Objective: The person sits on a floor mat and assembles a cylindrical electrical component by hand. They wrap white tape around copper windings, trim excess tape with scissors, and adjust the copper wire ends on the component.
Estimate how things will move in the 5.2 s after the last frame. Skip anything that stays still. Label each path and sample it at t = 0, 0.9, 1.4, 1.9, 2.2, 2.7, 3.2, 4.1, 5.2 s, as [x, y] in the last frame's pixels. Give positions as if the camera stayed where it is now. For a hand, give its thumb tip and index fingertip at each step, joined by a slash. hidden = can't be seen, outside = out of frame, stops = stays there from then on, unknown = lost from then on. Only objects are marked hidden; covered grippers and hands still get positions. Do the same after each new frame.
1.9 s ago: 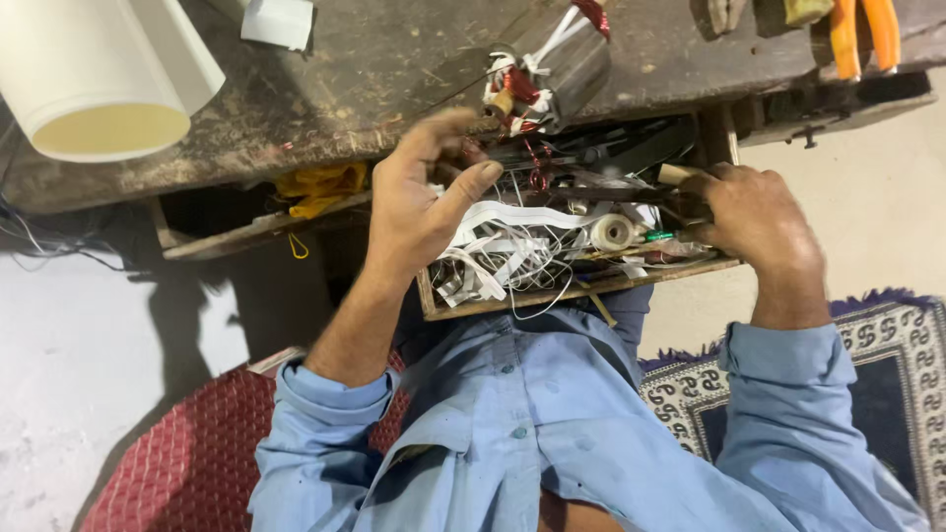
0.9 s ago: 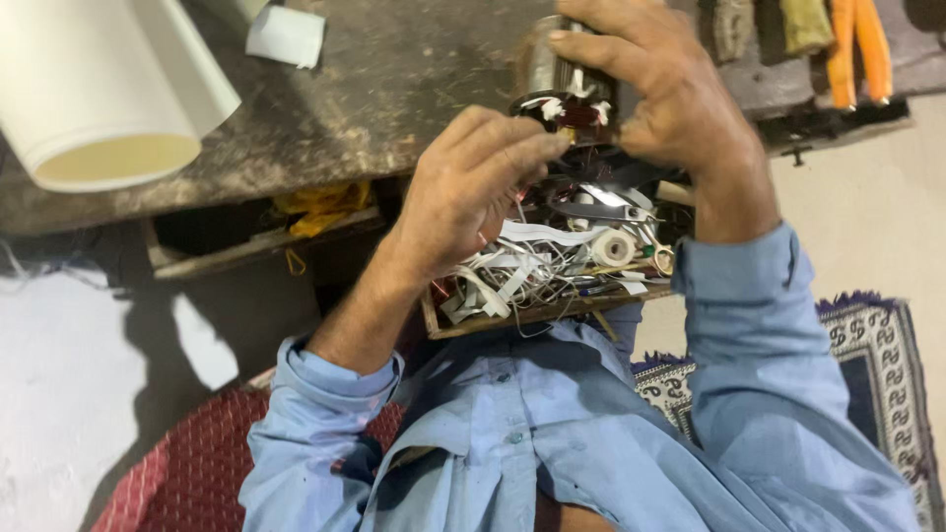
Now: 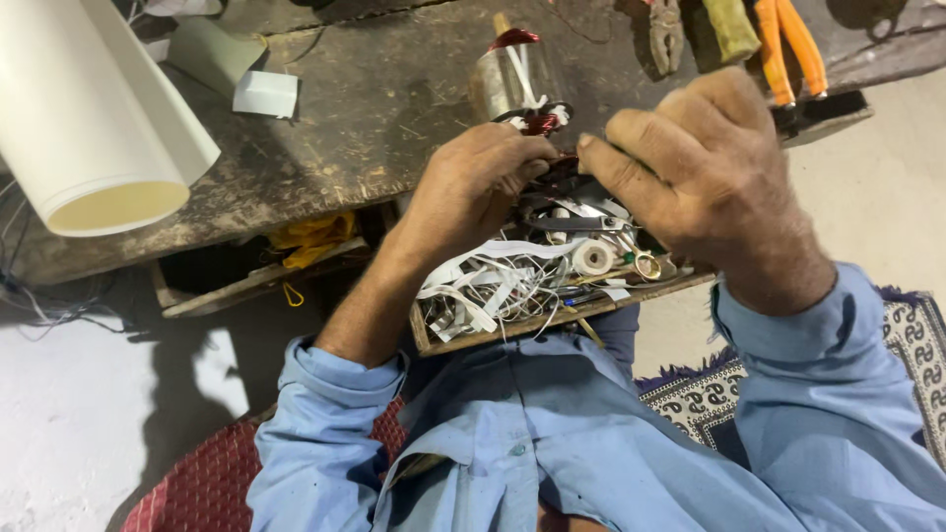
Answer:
left hand: [527, 170]/[543, 151] [524, 153]/[545, 135] [528, 156]/[547, 134] [522, 158]/[540, 135] [521, 154]/[543, 132] [528, 164]/[539, 153] [528, 170]/[538, 162] [513, 151]/[518, 148] [522, 154]/[518, 139]
right hand: [592, 159]/[584, 137] [568, 102]/[586, 96] [588, 122]/[605, 123] [577, 114]/[585, 119] [536, 159]/[556, 153] [540, 109]/[549, 140] [541, 134]/[529, 145] [614, 147]/[609, 138] [560, 176]/[567, 160]

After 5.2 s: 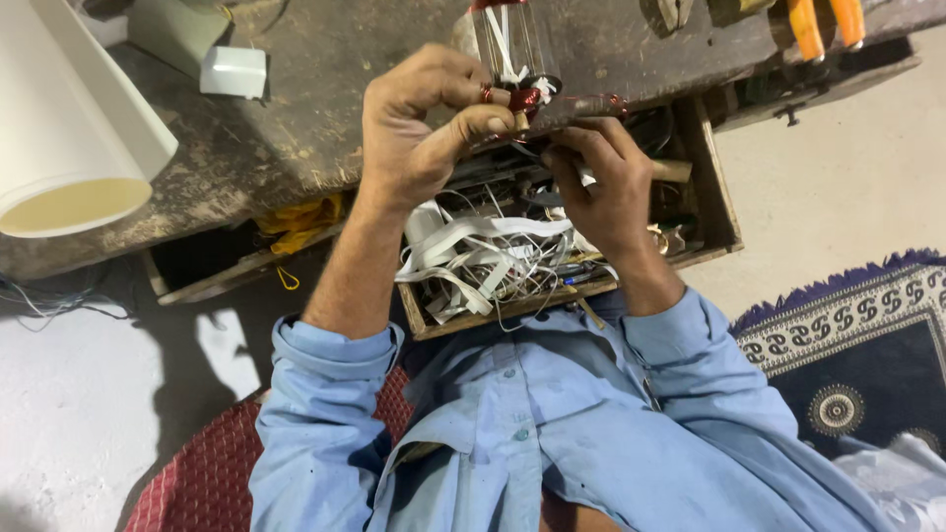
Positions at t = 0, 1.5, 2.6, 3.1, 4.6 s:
cylindrical metal stator with copper windings: [508, 50] [511, 47] [508, 64] [507, 72] [517, 46]
left hand: [500, 124]/[497, 107] [499, 127]/[511, 126] [480, 122]/[458, 100] [487, 123]/[498, 72] [509, 170]/[511, 123]
right hand: [551, 145]/[558, 127] [501, 141]/[523, 97] [535, 111]/[561, 108] [526, 113]/[561, 110] [497, 162]/[573, 57]

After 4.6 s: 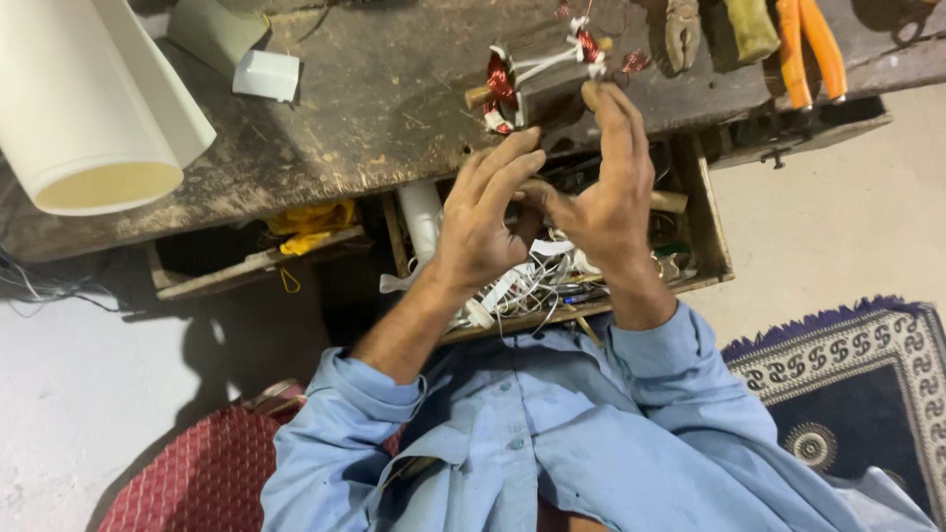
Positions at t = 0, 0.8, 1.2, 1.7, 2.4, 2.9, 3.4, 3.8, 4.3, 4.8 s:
cylindrical metal stator with copper windings: [544, 77] [541, 70] [550, 72] [559, 104] [532, 116] [532, 116] [532, 116] [532, 116] [530, 91] [540, 83]
left hand: [525, 189]/[534, 145] [459, 176]/[449, 159] [461, 194]/[449, 173] [470, 203]/[456, 179] [434, 252]/[430, 241] [384, 307]/[381, 299] [427, 278]/[422, 270] [473, 196]/[462, 184] [507, 124]/[520, 97] [506, 108]/[533, 89]
right hand: [517, 181]/[594, 90] [565, 105]/[578, 31] [572, 108]/[600, 30] [578, 127]/[603, 64] [679, 291]/[700, 265] [652, 310]/[656, 305] [588, 265]/[591, 257] [565, 273]/[570, 264] [555, 281]/[562, 266] [554, 277]/[563, 263]

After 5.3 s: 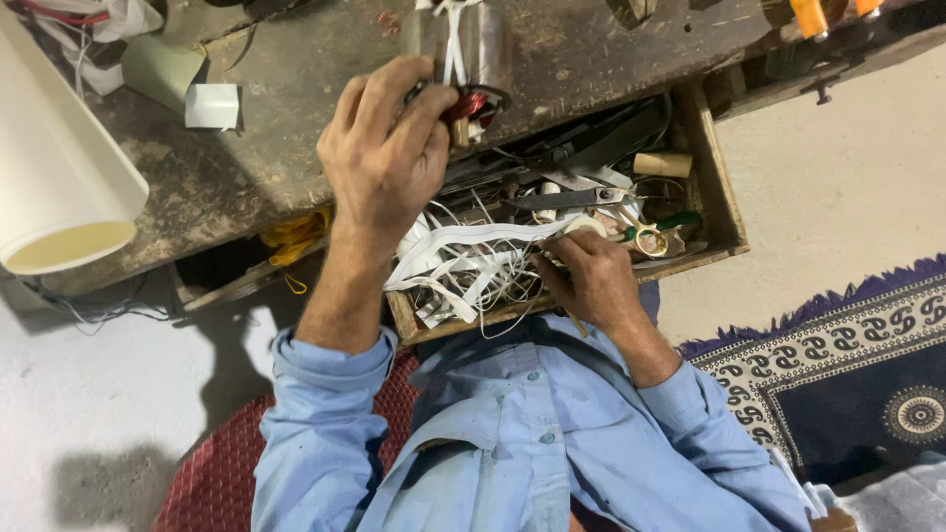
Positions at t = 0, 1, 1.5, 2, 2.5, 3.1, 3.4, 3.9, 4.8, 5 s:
cylindrical metal stator with copper windings: [461, 62] [444, 121] stops
roll of white cloth tape: [584, 228] [584, 228] [584, 228] [584, 228] [585, 241] [608, 216] [676, 199] [662, 188] [595, 218] [631, 216]
left hand: [428, 104]/[445, 90] [384, 178]/[374, 154] [391, 251]/[381, 238] [396, 252]/[387, 246] [499, 275]/[496, 263] [492, 250]/[479, 205] [468, 246]/[470, 226] [371, 243]/[370, 234] [432, 237]/[436, 221] [467, 240]/[467, 225]
right hand: [541, 262]/[545, 246] [563, 256]/[570, 252] [607, 241]/[606, 239] [667, 255]/[667, 251] [575, 257]/[585, 220] [615, 235]/[623, 206] [679, 200]/[690, 177] [695, 202]/[699, 169] [553, 212]/[557, 195] [524, 253]/[516, 196]

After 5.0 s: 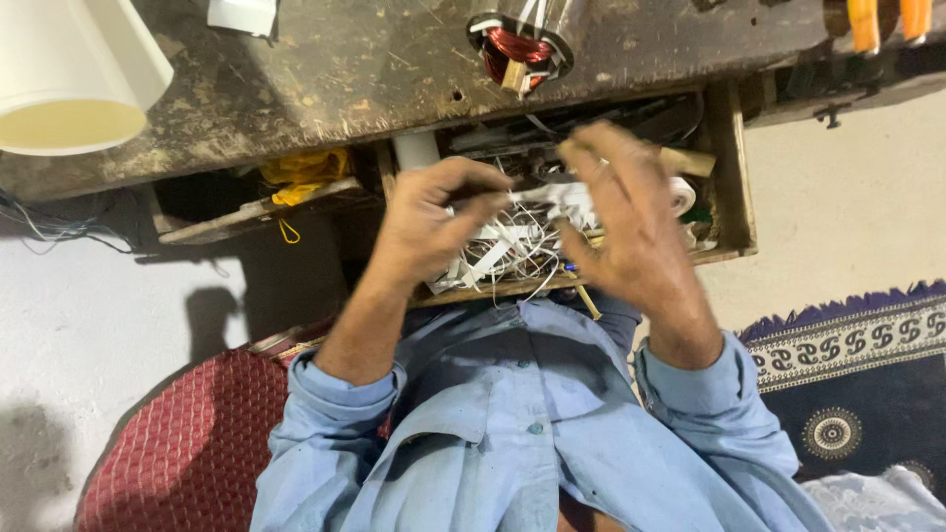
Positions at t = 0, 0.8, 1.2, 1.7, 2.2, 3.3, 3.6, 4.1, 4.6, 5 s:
cylindrical metal stator with copper windings: [526, 37] outside outside outside outside outside outside outside outside outside
roll of white cloth tape: [676, 195] [631, 190] [657, 204] [639, 202] [644, 205] [646, 204] [627, 197] [641, 208] [635, 210] [626, 212]
left hand: [502, 201]/[504, 185] [519, 98]/[505, 68] [569, 123]/[567, 82] [541, 95]/[532, 43] [556, 82]/[558, 70] [561, 114]/[572, 103] [533, 106]/[556, 149] [552, 119]/[564, 134] [547, 91]/[563, 66] [570, 77]/[593, 41]
right hand: [561, 219]/[572, 157] [637, 110]/[646, 101] [642, 37]/[645, 24] [611, 28]/[610, 21] [600, 83]/[601, 67] [593, 117]/[603, 94] [572, 144]/[572, 114] [577, 132]/[580, 103] [614, 48]/[619, 29] [610, 25]/[602, 9]

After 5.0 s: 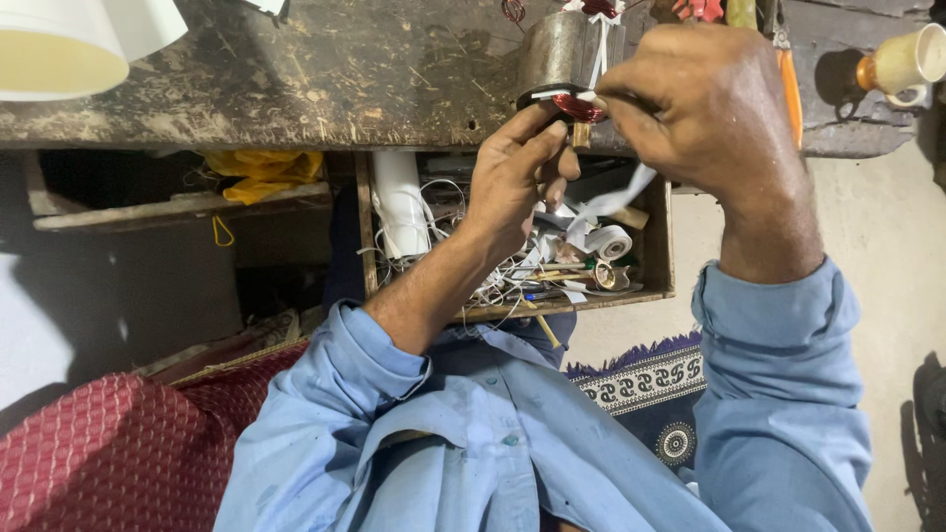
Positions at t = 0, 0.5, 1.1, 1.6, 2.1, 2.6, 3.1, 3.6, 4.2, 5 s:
roll of white cloth tape: [609, 244] [608, 246] [623, 246] [629, 253] [622, 250] [613, 248] [615, 249] [610, 247] [614, 245] [596, 234]
left hand: [557, 128]/[574, 103] [557, 107]/[574, 111] [495, 222]/[503, 224] [531, 144]/[540, 136] [610, 178]/[602, 148] [633, 160]/[632, 170] [569, 161]/[577, 162] [560, 114]/[579, 122] [524, 132]/[533, 122] [464, 165]/[473, 163]
right hand: [613, 98]/[612, 86] [590, 100]/[588, 78] [613, 143]/[617, 80] [603, 149]/[607, 138] [626, 94]/[630, 90] [627, 86]/[624, 81] [618, 92]/[614, 89] [593, 99]/[593, 91] [651, 95]/[640, 81] [605, 143]/[624, 113]

